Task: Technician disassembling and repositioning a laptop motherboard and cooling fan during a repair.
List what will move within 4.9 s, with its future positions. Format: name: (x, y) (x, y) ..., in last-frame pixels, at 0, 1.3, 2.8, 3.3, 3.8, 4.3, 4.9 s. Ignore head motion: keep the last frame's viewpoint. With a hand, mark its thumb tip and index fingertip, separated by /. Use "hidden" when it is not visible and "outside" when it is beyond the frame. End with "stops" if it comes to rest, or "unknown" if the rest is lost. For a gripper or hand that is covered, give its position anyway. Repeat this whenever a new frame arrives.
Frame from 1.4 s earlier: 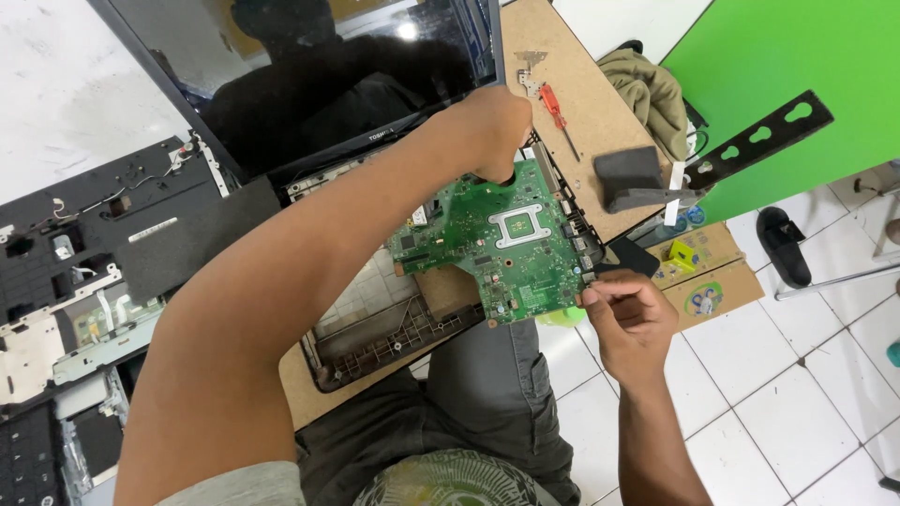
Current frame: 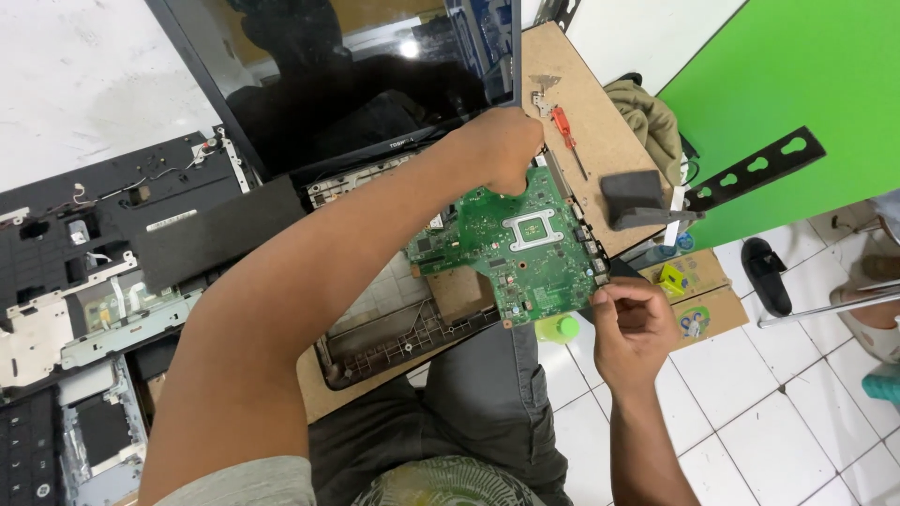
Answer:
green laptop motherboard: (515, 246) (512, 237) stops
left hand: (515, 163)/(504, 173) (503, 163)/(491, 178) (467, 159)/(480, 173) (500, 201)/(486, 173) (494, 211)/(482, 162) (469, 261)/(491, 201) (468, 263)/(504, 188)
right hand: (603, 289)/(611, 288) (601, 279)/(613, 256) (596, 271)/(605, 265) (600, 271)/(603, 272) (601, 267)/(606, 268) (601, 264)/(610, 264) (600, 273)/(612, 270)

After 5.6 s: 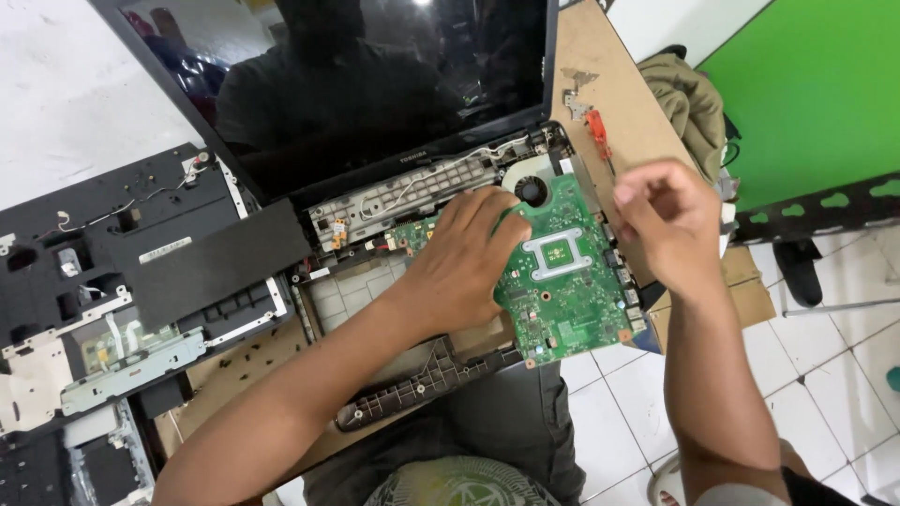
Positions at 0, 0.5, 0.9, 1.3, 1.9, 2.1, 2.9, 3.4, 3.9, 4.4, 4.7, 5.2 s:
silver and black cooling fan: (530, 186) (528, 190) (527, 188) (528, 202) (529, 203) (528, 204) (519, 194) (524, 186) (536, 159) (537, 162) (537, 187) (540, 183)
left hand: (482, 279)/(530, 229) (492, 296)/(513, 254) (502, 307)/(509, 256) (504, 309)/(511, 257) (503, 315)/(511, 255) (510, 312)/(517, 249) (503, 316)/(521, 250) (502, 319)/(516, 258) (499, 318)/(507, 267) (501, 319)/(512, 260) stops
right hand: (620, 186)/(623, 182) (533, 163)/(535, 156) (532, 165)/(530, 165) (534, 173)/(542, 177) (552, 176)/(542, 182) (533, 191)/(533, 194) (531, 192)/(531, 180) (540, 179)/(524, 148) (559, 145)/(548, 126) (551, 168)/(536, 147) (571, 200)/(559, 193) (576, 191)/(568, 190)

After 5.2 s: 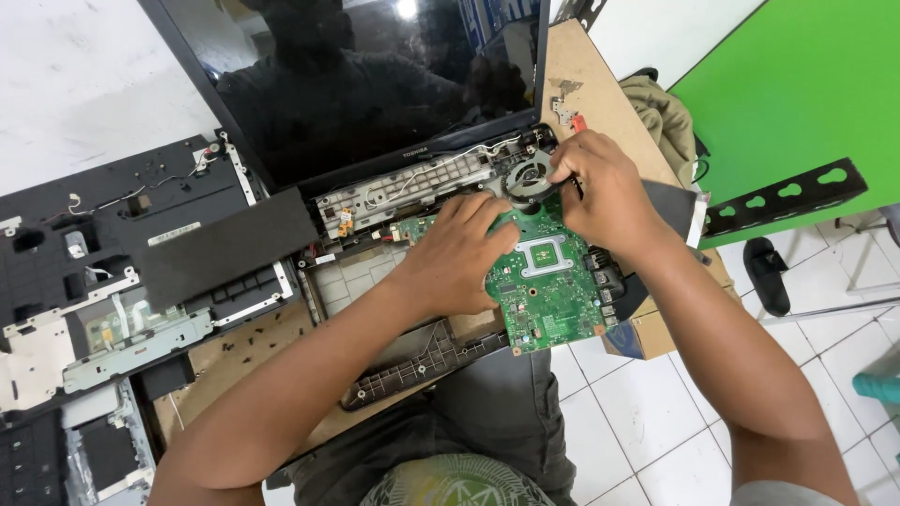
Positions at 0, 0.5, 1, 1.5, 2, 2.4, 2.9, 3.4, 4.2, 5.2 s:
green laptop motherboard: (525, 267) (527, 268) (528, 268) (527, 268) (526, 269) (527, 267) (529, 267) (530, 268) (538, 259) (436, 231)
silver and black cooling fan: (530, 176) (537, 163) (524, 176) (525, 177) (524, 174) (526, 172) (524, 171) (526, 172) (578, 109) (531, 180)
left hand: (496, 306)/(510, 242) (495, 303)/(508, 244) (499, 302)/(505, 248) (499, 303)/(503, 252) (500, 306)/(504, 251) (505, 308)/(505, 249) (502, 304)/(507, 249) (503, 302)/(515, 244) (514, 292)/(513, 199) (474, 277)/(416, 174)
right hand: (563, 183)/(556, 181) (570, 175)/(564, 175) (554, 188)/(543, 177) (540, 197)/(534, 182) (540, 197)/(536, 177) (541, 198)/(535, 171) (549, 174)/(542, 154) (544, 177)/(535, 144) (614, 121)/(625, 102) (572, 192)/(542, 170)

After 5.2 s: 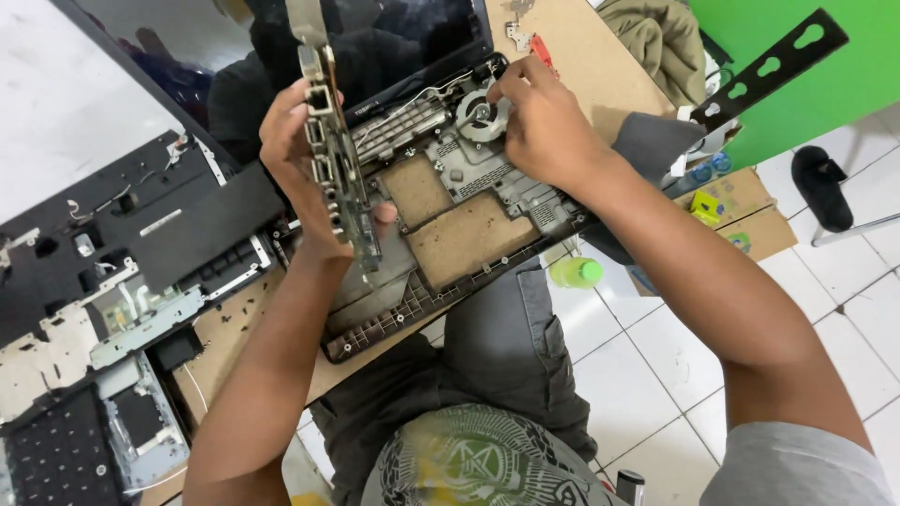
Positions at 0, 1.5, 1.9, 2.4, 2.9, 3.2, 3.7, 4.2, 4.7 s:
green laptop motherboard: (337, 169) (335, 184) (339, 184) (319, 185) (302, 191) (317, 183) stops
left hand: (390, 211)/(302, 113) (342, 256)/(281, 134) (340, 254)/(285, 133) (320, 265)/(278, 132) (299, 263)/(264, 129) (313, 271)/(282, 125) (310, 251)/(278, 118) (317, 249)/(284, 122) (314, 245)/(285, 123)
right hand: (527, 120)/(492, 101) (533, 147)/(476, 105) (508, 122)/(479, 98) (513, 97)/(484, 79) (502, 154)/(472, 102) (471, 148)/(473, 93) (462, 144)/(474, 98) (461, 146)/(473, 85) (461, 150)/(473, 83)

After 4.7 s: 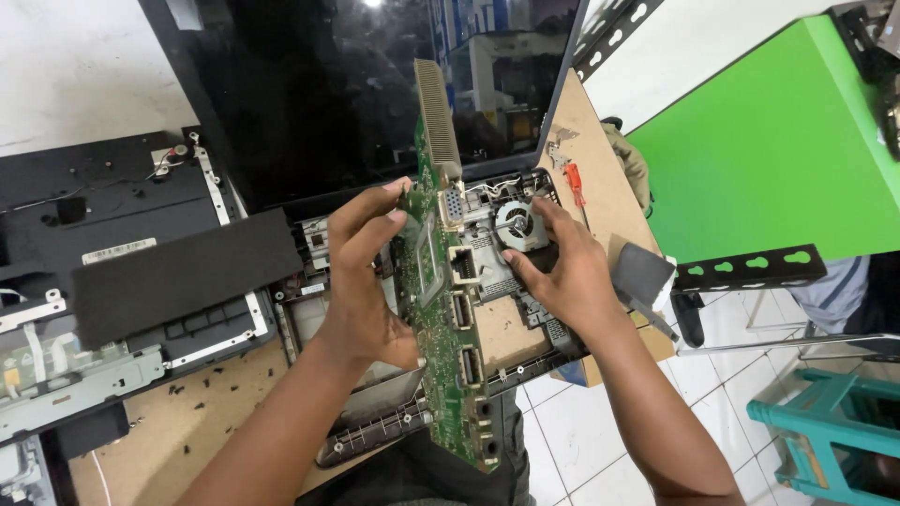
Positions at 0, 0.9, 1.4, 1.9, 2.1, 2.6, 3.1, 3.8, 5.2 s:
green laptop motherboard: (436, 295) (523, 298) (530, 288) (529, 290) (531, 291) (532, 294) (530, 295) (527, 293) (532, 299)
left hand: (422, 374)/(408, 221) (517, 358)/(496, 241) (491, 321)/(526, 246) (492, 319)/(516, 255) (495, 324)/(518, 257) (498, 326)/(521, 257) (500, 335)/(522, 259) (540, 242)/(534, 223) (554, 257)/(548, 222)
right hand: (507, 254)/(538, 199) (620, 265)/(618, 245) (599, 354)/(612, 306) (587, 360)/(600, 322) (593, 358)/(604, 323) (588, 360)/(598, 324) (584, 363)/(594, 324) (584, 359)/(592, 326) (584, 371)/(589, 340)

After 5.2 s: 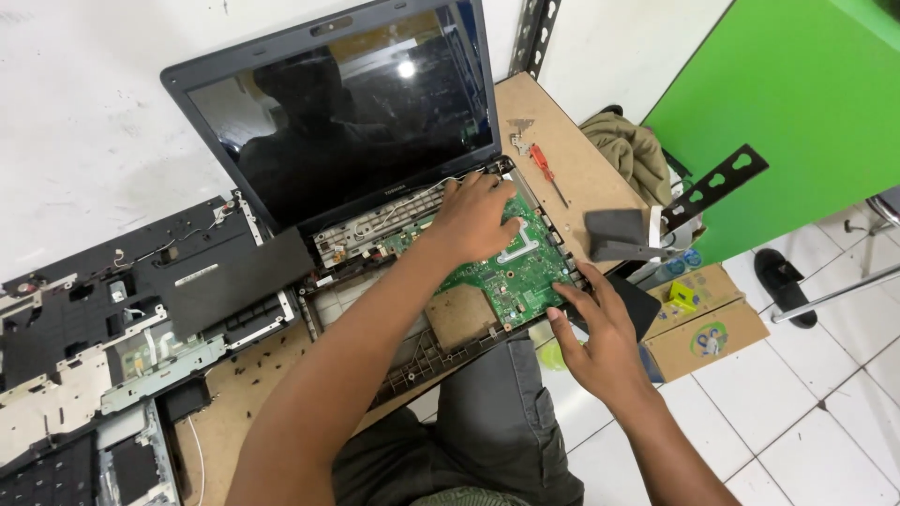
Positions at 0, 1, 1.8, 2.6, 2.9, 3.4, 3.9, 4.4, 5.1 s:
silver and black cooling fan: hidden hidden hidden (492, 173) (498, 172) (474, 198) (477, 200) (480, 198) hidden
left hand: (517, 220)/(511, 195) (501, 182)/(507, 178) (510, 167)/(499, 162) (493, 174)/(496, 164) (505, 194)/(512, 166) (498, 202)/(509, 184) (494, 199)/(504, 185) (501, 194)/(506, 188) (490, 197)/(516, 165)
right hand: (553, 308)/(555, 281) (553, 309)/(557, 287) (559, 295)/(563, 288) (560, 289)/(566, 291) (559, 293)/(568, 299) (558, 293)/(567, 297) (557, 291)/(567, 298) (560, 293)/(562, 295) (568, 283)/(570, 286)

